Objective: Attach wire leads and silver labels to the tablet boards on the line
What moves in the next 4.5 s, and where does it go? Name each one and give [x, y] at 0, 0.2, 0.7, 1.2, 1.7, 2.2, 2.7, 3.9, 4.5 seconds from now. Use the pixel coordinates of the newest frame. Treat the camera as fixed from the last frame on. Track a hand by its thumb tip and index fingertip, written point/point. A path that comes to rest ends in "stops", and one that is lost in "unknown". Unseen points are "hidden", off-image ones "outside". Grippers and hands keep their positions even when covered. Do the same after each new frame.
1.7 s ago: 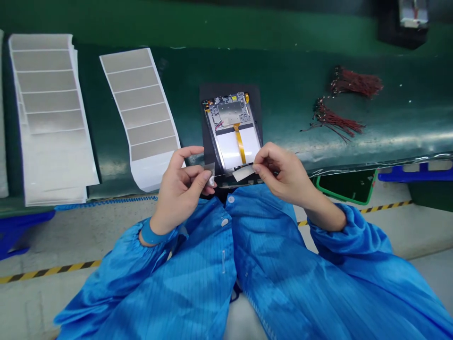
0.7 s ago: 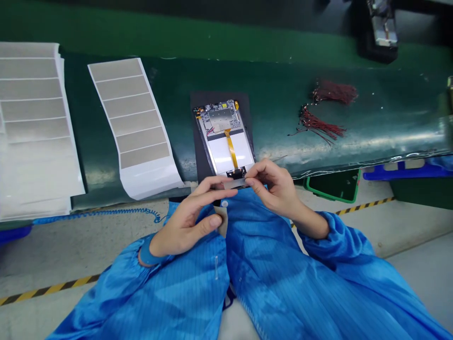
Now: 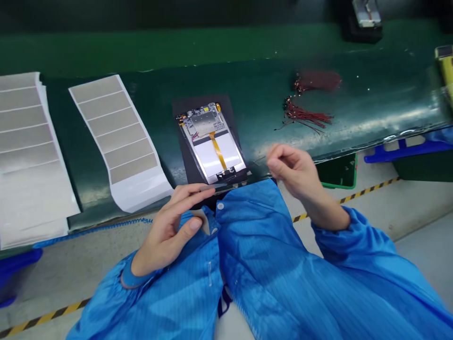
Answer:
silver label strip: [222, 188] [221, 182] [233, 183] [234, 182] [230, 178] [227, 176] [224, 173] [220, 176] [221, 176]
silver label strip: [202, 221] [197, 219] [208, 217] [209, 216] [223, 223] [206, 227] [202, 225] [220, 204] [222, 204]
left hand: [200, 217]/[215, 193] [199, 217]/[214, 190] [209, 216]/[226, 189] [208, 216]/[225, 190] [220, 221]/[237, 195] [207, 228]/[222, 196] [200, 219]/[211, 195] [221, 204]/[221, 177] [222, 203]/[220, 176]
right hand: [268, 165]/[275, 170] [312, 177]/[323, 189] [287, 186]/[288, 195] [336, 172]/[336, 167] [270, 191]/[269, 174] [234, 192]/[228, 174] [226, 171]/[235, 174] [230, 174]/[232, 177] [233, 172]/[233, 174]

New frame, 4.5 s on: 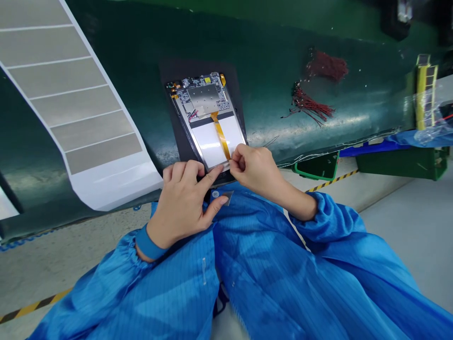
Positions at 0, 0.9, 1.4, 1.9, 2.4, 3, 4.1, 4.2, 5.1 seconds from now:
open tablet board on black pad: [207, 120] [207, 120] [207, 120] [207, 120] [217, 108] outside hidden hidden hidden
silver label strip: [225, 198] [221, 201] [222, 199] [201, 175] [158, 125] outside [15, 262] [5, 218] hidden
white sheet of silver labels: [74, 104] [74, 104] [74, 104] [74, 104] [74, 104] [74, 104] [74, 104] [74, 104] [14, 134]
right hand: [235, 163]/[236, 165] [241, 167]/[223, 167] [249, 165]/[231, 164] [268, 148]/[259, 130] [218, 152]/[210, 97] outside unknown

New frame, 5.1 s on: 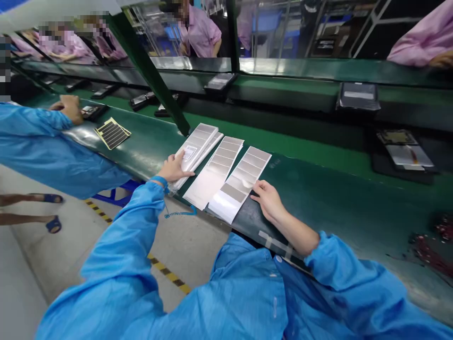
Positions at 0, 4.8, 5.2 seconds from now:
right hand: [252, 185]/[258, 189] outside outside

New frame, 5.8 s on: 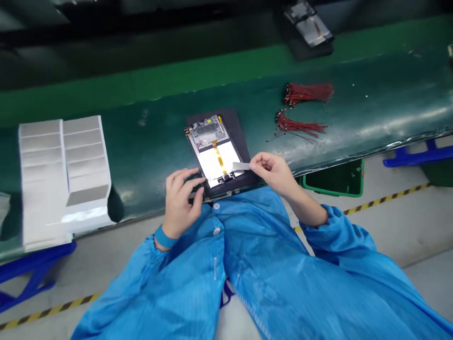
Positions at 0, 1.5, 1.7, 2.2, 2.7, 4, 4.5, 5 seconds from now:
silver label strip: [241, 166] [209, 178] [210, 178] [213, 177] stops
thin red wire lead: hidden hidden hidden hidden hidden hidden [243, 155] [229, 179]
left hand: [201, 189]/[205, 181] [205, 192]/[208, 182] [208, 193]/[213, 183] [210, 194]/[219, 183] [211, 194]/[218, 183] [209, 197]/[219, 180] [240, 158]/[239, 158] [214, 190]/[220, 180]
right hand: [246, 169]/[250, 171] [227, 179]/[231, 183] [229, 179]/[232, 182] [231, 179]/[232, 182] [231, 177]/[233, 179] [274, 138]/[271, 140] [245, 155]/[245, 157] [233, 177]/[235, 180]

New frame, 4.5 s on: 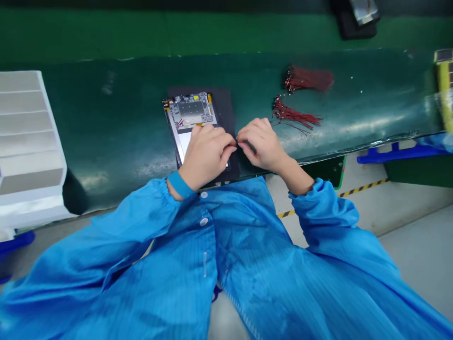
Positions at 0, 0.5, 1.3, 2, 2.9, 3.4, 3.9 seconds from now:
thin red wire lead: [236, 143] [219, 169] hidden hidden [232, 160] [235, 164] [234, 157]
left hand: [233, 145]/[231, 146] [202, 180]/[209, 170] [205, 184]/[216, 176] [206, 184]/[216, 176] [203, 187]/[215, 178] [206, 188]/[217, 176] [187, 191]/[195, 183]
right hand: [240, 142]/[239, 146] [225, 166]/[225, 171] [218, 170]/[221, 174] [217, 171]/[219, 172] [245, 158]/[238, 153] [247, 170]/[241, 168] [225, 180]/[216, 176]

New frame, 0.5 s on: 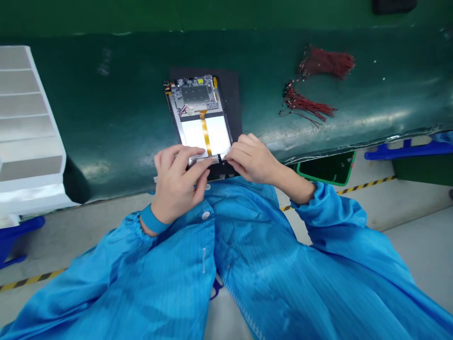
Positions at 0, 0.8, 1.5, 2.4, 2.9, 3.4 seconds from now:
thin red wire lead: [224, 161] hidden hidden [237, 152] [241, 156] [240, 148]
left hand: [206, 172]/[214, 161] [208, 176]/[220, 168] [210, 176]/[220, 168] [207, 179]/[220, 170] [209, 181]/[222, 168] [190, 183]/[198, 175]
right hand: [230, 158]/[230, 163] [223, 162]/[225, 166] [222, 163]/[224, 164] [252, 150]/[245, 145] [253, 163]/[247, 161] [230, 173]/[220, 168]

